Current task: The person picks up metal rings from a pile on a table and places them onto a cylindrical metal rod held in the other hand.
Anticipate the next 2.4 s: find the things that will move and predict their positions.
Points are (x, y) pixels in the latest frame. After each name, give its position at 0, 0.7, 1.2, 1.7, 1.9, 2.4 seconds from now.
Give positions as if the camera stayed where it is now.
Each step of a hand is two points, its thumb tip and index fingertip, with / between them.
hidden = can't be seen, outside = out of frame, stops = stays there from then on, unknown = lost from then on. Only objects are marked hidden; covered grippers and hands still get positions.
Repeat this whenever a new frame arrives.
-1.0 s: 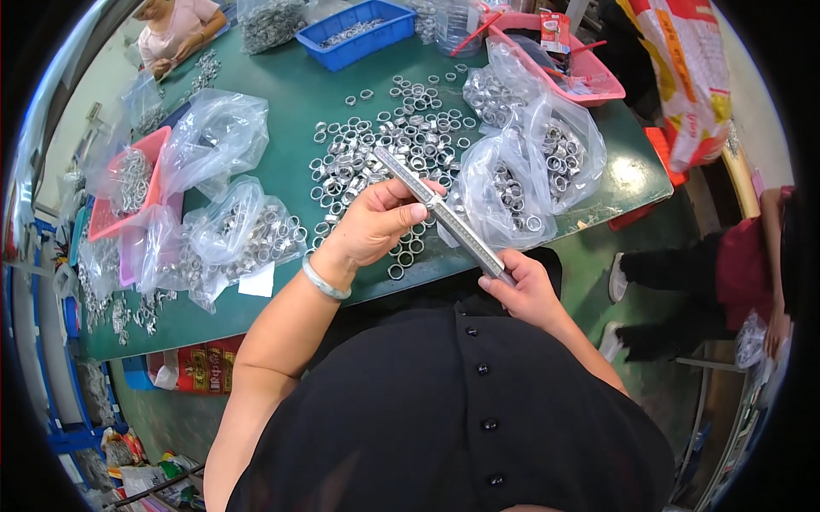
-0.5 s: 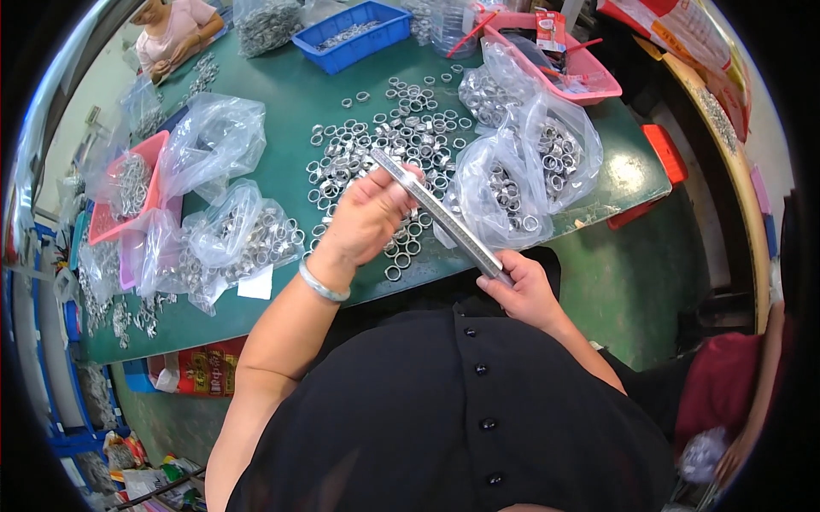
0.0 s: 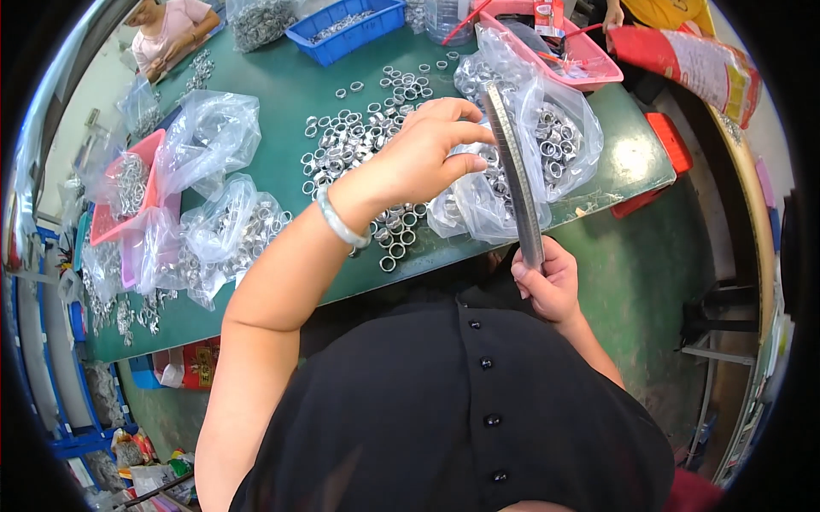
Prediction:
tapered metal ring-sizing rod: (516, 178) (497, 182) (477, 188) (471, 185) (459, 187) (454, 192)
silver metal ring: hidden hidden (400, 116) (443, 145) (475, 199) (468, 203)
left hand: (471, 150)/(488, 131) (407, 155)/(406, 147) (391, 109)/(404, 104) (429, 137)/(448, 127) (464, 203)/(475, 179) (462, 215)/(472, 190)
right hand: (515, 268)/(518, 260) (512, 267)/(516, 263) (504, 268)/(509, 265) (500, 269)/(502, 263) (495, 268)/(498, 261) (492, 268)/(495, 260)

